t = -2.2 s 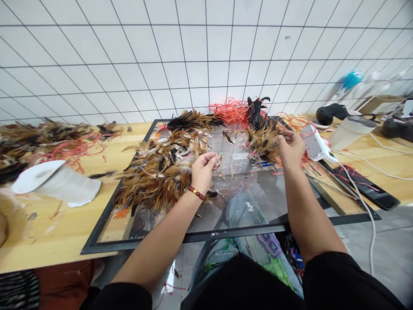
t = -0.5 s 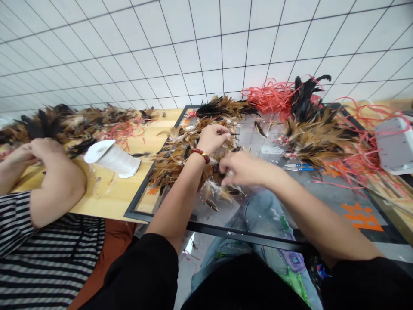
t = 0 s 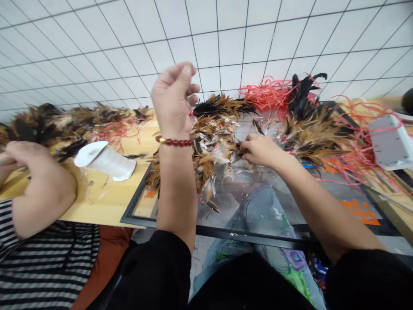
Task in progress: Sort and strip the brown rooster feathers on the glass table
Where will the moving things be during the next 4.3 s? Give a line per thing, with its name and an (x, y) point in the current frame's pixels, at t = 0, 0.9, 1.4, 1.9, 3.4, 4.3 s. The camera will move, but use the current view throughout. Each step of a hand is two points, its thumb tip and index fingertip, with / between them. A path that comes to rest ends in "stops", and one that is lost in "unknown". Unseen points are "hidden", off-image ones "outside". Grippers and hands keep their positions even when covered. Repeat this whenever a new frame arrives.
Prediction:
small bunch of brown feathers: hidden hidden hidden hidden (240, 128) (256, 124)
left hand: (190, 71)/(189, 68) (162, 39)/(163, 35) (214, 55)/(211, 56) (226, 65)/(222, 71) (228, 133)/(223, 128) (237, 139)/(234, 130)
right hand: (242, 155)/(239, 153) (226, 164)/(217, 160) (249, 153)/(242, 156) (226, 173)/(226, 169) (242, 129)/(238, 132) (239, 127)/(239, 130)

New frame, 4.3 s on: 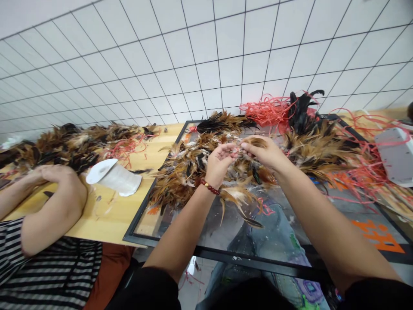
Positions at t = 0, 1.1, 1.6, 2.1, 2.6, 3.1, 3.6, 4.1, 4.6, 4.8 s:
small bunch of brown feathers: (256, 142) hidden hidden hidden (243, 145) (238, 152) (259, 150) (260, 153) (266, 156) (307, 155)
left hand: (238, 156)/(235, 147) (227, 149)/(223, 148) (223, 147)/(221, 146) (212, 143)/(210, 141) (237, 148)/(237, 154) (247, 154)/(238, 169) (257, 163)/(253, 168) (256, 167)/(255, 172) (257, 168)/(253, 168) (251, 164)/(250, 163)
right hand: (239, 145)/(240, 147) (253, 174)/(254, 173) (242, 164)/(240, 156) (230, 152)/(233, 152) (246, 147)/(244, 152) (240, 164)/(243, 164) (248, 161)/(254, 163) (255, 158)/(261, 164) (259, 161)/(264, 162) (294, 167)/(298, 165)

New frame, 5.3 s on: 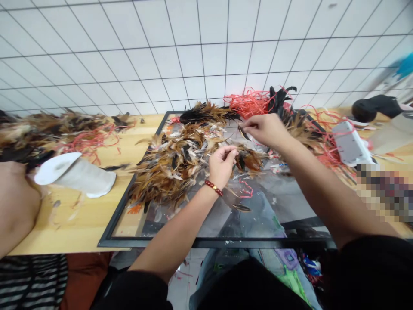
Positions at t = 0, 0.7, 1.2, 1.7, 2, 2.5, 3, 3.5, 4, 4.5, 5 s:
small bunch of black feathers: hidden hidden hidden hidden (293, 174) (293, 174) (293, 174) (264, 161) (230, 144) (209, 141) (215, 134)
curved dark feather: (244, 133) (244, 133) (244, 133) (244, 133) (244, 133) (244, 133) (244, 133) (244, 133) (244, 133) (244, 133) (247, 123)
piece of red string: hidden (199, 127) (233, 117) (293, 140) (331, 154) (314, 156) hidden hidden hidden hidden hidden
left hand: (236, 151)/(237, 149) (224, 147)/(227, 146) (226, 146)/(225, 145) (234, 150)/(235, 148) (233, 150)/(234, 147) (230, 148)/(231, 146) (232, 149)/(233, 147) (267, 171)/(264, 176) (244, 154)/(247, 156) (222, 144)/(225, 145) (227, 144)/(230, 145)
right hand: (247, 129)/(244, 129) (201, 123)/(201, 123) (245, 118)/(243, 120) unknown

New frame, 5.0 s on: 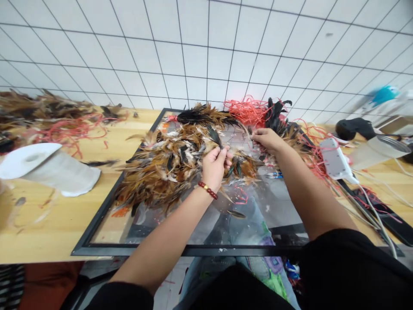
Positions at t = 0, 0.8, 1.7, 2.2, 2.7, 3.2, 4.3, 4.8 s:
small bunch of black feathers: (215, 137) (232, 136) (226, 143) (234, 153) (226, 144) (241, 161) (239, 157) (228, 147)
curved dark feather: (246, 130) (252, 142) (242, 141) (244, 147) hidden hidden hidden hidden
left hand: (227, 149)/(230, 150) (234, 153)/(236, 161) (228, 154)/(233, 156) (235, 158)/(237, 165) (230, 151)/(231, 156) (238, 164)/(239, 171) (243, 163)/(242, 172) (236, 154)/(231, 163)
right hand: (249, 140)/(251, 141) (239, 151)/(245, 149) (247, 152)/(251, 140) (247, 153)/(247, 142) (241, 170)/(238, 173) (252, 155)/(251, 153) (245, 155)/(245, 168) (248, 153)/(249, 162)

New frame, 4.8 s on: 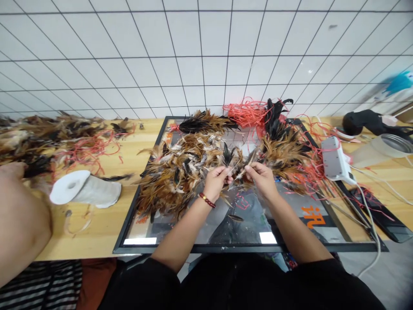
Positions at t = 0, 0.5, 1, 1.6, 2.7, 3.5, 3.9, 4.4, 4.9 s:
small bunch of black feathers: (228, 157) (221, 160) (211, 152) (213, 162) (227, 163) (205, 158) (217, 164) (225, 166) (197, 160)
single brown feather: (250, 160) (267, 146) hidden hidden hidden hidden hidden hidden hidden
left hand: (234, 167)/(230, 174) (228, 170)/(227, 172) (218, 166)/(217, 167) (220, 172)/(219, 176) (226, 179)/(225, 185) (215, 169)/(215, 173) (223, 176)/(222, 180) (227, 180)/(225, 186) (209, 166)/(208, 170)
right hand: (244, 166)/(246, 172) (253, 150)/(255, 155) (238, 164)/(238, 165) (229, 168)/(226, 171) (222, 167)/(227, 171) (232, 178)/(231, 182) (230, 173)/(230, 177) (231, 171)/(231, 175) (222, 192)/(220, 195)

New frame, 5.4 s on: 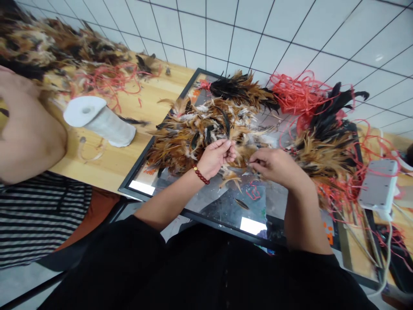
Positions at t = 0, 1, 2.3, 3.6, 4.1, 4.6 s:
small bunch of black feathers: (226, 127) (228, 128) (244, 136) (237, 129) (230, 126) (237, 141)
left hand: (234, 140)/(233, 144) (235, 141)/(234, 147) (240, 153)/(238, 160) (241, 149)/(240, 154) (237, 144)/(237, 149) (240, 151)/(240, 155)
right hand: (251, 163)/(249, 166) (249, 154)/(246, 156) (244, 153)/(241, 150) (261, 144)/(264, 144) (230, 183)/(228, 189) (246, 157)/(239, 159)

